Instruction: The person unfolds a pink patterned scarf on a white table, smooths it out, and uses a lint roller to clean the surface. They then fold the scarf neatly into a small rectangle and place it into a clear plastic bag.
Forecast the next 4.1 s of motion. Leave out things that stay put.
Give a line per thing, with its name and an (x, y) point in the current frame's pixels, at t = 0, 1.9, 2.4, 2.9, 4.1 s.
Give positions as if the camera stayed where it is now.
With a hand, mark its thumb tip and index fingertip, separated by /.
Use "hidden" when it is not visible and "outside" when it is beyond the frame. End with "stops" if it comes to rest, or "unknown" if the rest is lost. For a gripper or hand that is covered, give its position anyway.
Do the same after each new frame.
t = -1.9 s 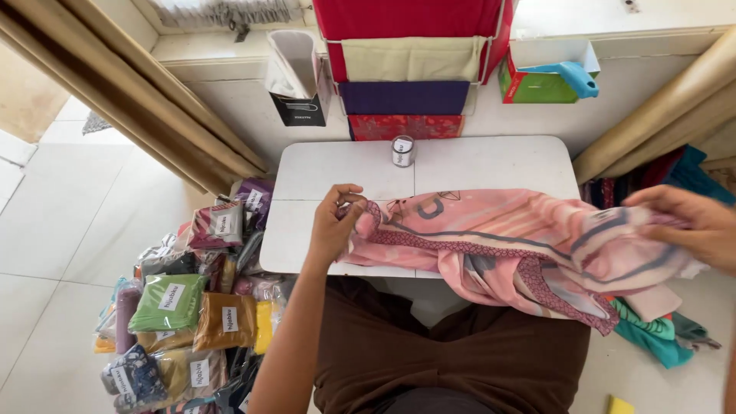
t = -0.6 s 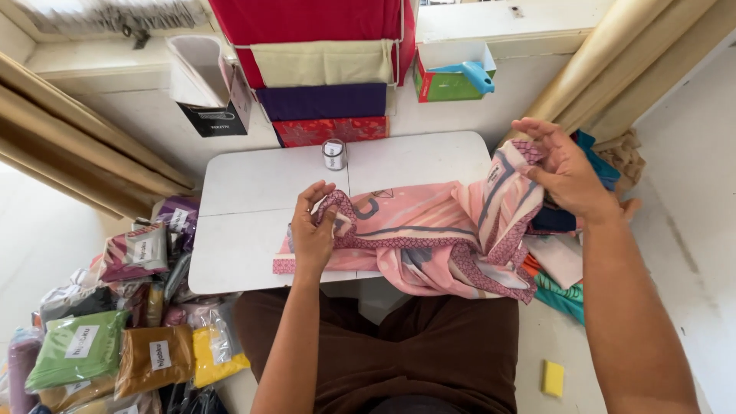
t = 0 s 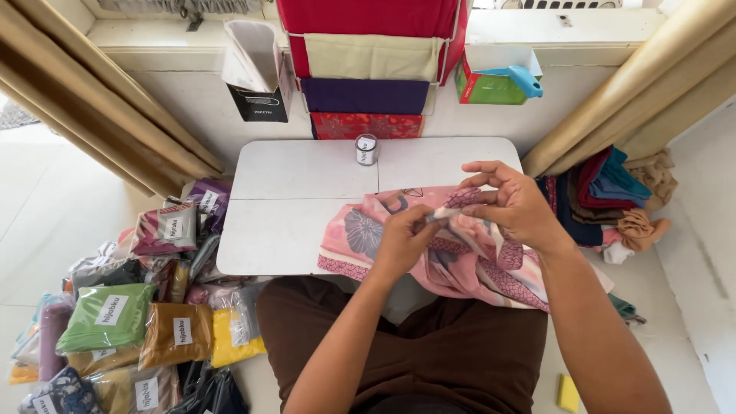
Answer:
pink patterned scarf: (449, 247) (442, 241) (427, 254) (419, 249) (442, 236)
left hand: (446, 228)/(442, 221) (191, 255)/(178, 262) (248, 213)/(246, 191) (375, 233)/(341, 198) (406, 243)/(392, 237)
right hand: (469, 214)/(466, 165) outside (615, 148)/(607, 156) (426, 232)/(427, 242) (426, 246)/(435, 273)

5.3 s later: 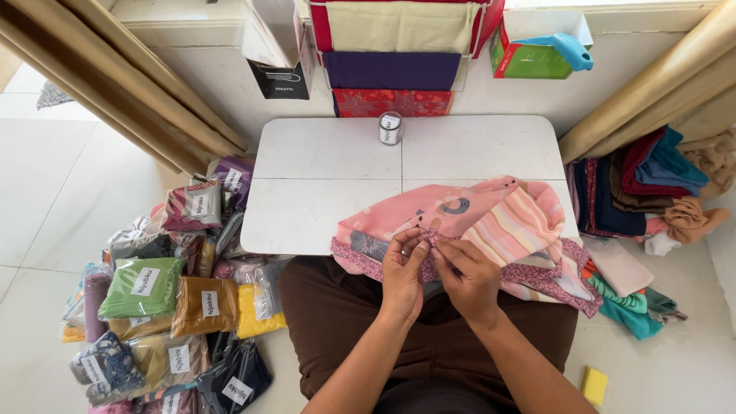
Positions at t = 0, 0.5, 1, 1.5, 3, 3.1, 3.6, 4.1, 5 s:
pink patterned scarf: (466, 228) (466, 222) (445, 237) (436, 211) (440, 171) (439, 171) (472, 214) (477, 240) (503, 192)
left hand: (430, 244)/(420, 230) (412, 235)/(395, 216) (375, 180)/(359, 155) (211, 94)/(158, 71) (191, 91)/(154, 80) (200, 92)/(170, 79) (388, 151)/(368, 106) (439, 186)/(414, 147) (389, 188)/(375, 169)
right hand: (433, 249)/(431, 244) (428, 242)/(427, 222) (448, 223)/(445, 219) (510, 146)/(502, 154) (675, 31)/(714, 3) (680, 37)/outside (527, 149)/(563, 80) (448, 184)/(451, 170) outside

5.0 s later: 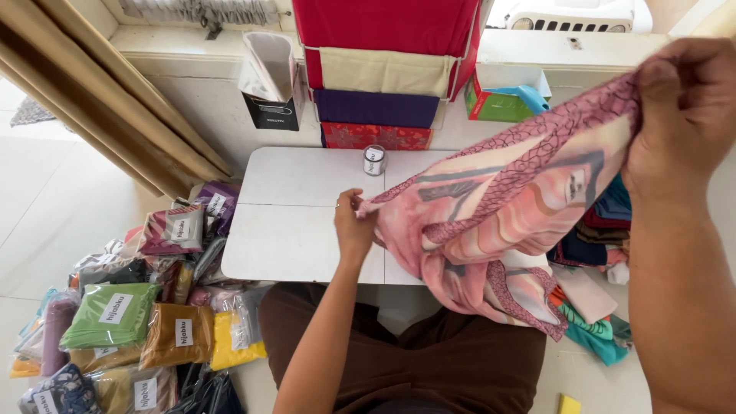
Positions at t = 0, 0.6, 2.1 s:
pink patterned scarf: (483, 219) (495, 221) (440, 209)
left hand: (376, 213)/(363, 195) (434, 243)/(430, 228) (380, 210)/(377, 182)
right hand: (650, 67)/(662, 60) (576, 44)/(584, 40) (678, 96)/(679, 91)

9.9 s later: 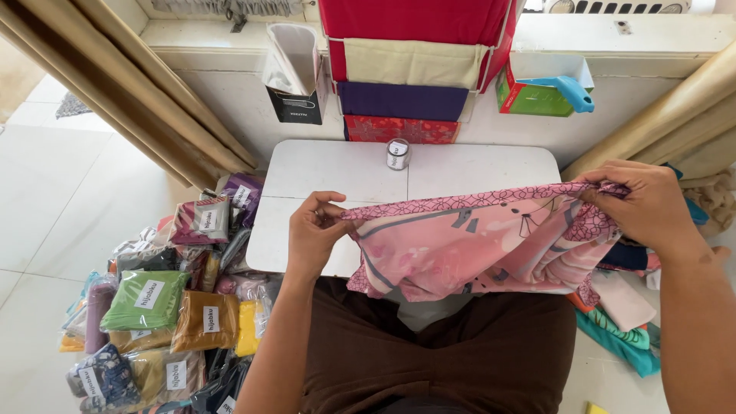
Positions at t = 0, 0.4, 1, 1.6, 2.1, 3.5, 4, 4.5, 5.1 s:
pink patterned scarf: (477, 241) (469, 240) (474, 242) (478, 247) (483, 243) (469, 254) (458, 251) (425, 221) (433, 221)
left hand: (357, 222)/(343, 198) (357, 215)/(344, 200) (365, 221)/(358, 207) (367, 233)/(370, 200) (361, 231)/(362, 202) (386, 195)/(381, 182) (343, 178)/(335, 159) (144, 138)/(127, 128) (431, 235)/(413, 225)
right hand: (585, 197)/(580, 179) (570, 199)/(566, 182) (579, 200)/(575, 187) (597, 196)/(592, 187) (612, 185)/(611, 180) (574, 212)/(567, 190) (620, 197)/(607, 190) outside (460, 224)/(464, 218)

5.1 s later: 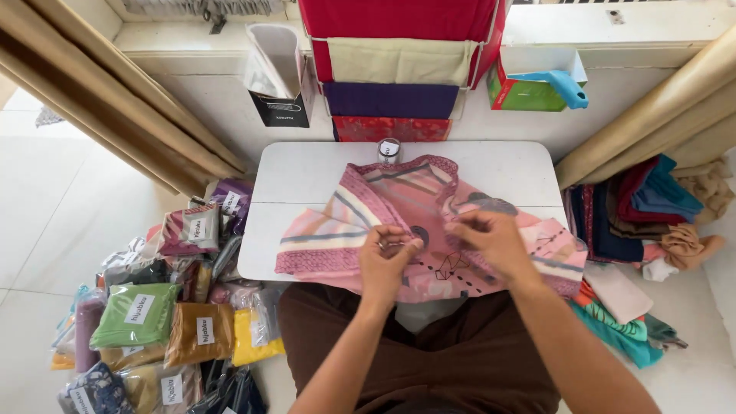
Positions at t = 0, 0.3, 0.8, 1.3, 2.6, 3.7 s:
pink patterned scarf: (420, 228) (420, 226) (427, 228) (426, 227) (449, 249) (465, 229)
left hand: (418, 242)/(399, 232) (440, 253)/(417, 245) (446, 251)/(421, 243) (444, 251)/(422, 243) (403, 215)/(402, 218) (322, 171)/(320, 169)
right hand: (447, 230)/(451, 224) (436, 243)/(435, 239) (448, 249)/(451, 243) (443, 264)/(441, 253) (518, 293)/(519, 285) (665, 233)/(671, 224)

